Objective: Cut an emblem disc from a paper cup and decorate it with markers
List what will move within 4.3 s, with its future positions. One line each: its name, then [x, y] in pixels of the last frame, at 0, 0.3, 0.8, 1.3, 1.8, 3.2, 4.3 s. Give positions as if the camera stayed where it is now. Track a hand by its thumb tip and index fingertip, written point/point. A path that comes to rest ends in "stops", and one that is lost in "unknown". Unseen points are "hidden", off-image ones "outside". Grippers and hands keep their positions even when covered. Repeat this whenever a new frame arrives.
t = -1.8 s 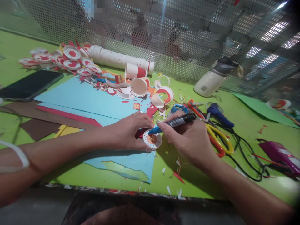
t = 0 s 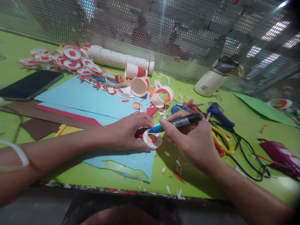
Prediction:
blue and black marker: [175, 124] [172, 125] [171, 126] [171, 127] [185, 115] [184, 115] [171, 125]
right hand: [159, 123]/[166, 127] [157, 125]/[163, 128] [157, 126]/[161, 128] [155, 126]/[164, 131] [170, 112]/[173, 116] [169, 117]/[169, 121] [157, 126]/[158, 128]

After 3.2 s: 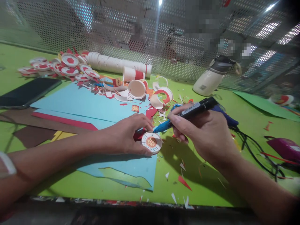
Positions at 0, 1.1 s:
blue and black marker: [185, 114] [171, 125]
right hand: [169, 117]/[170, 121] [157, 128]/[159, 130]

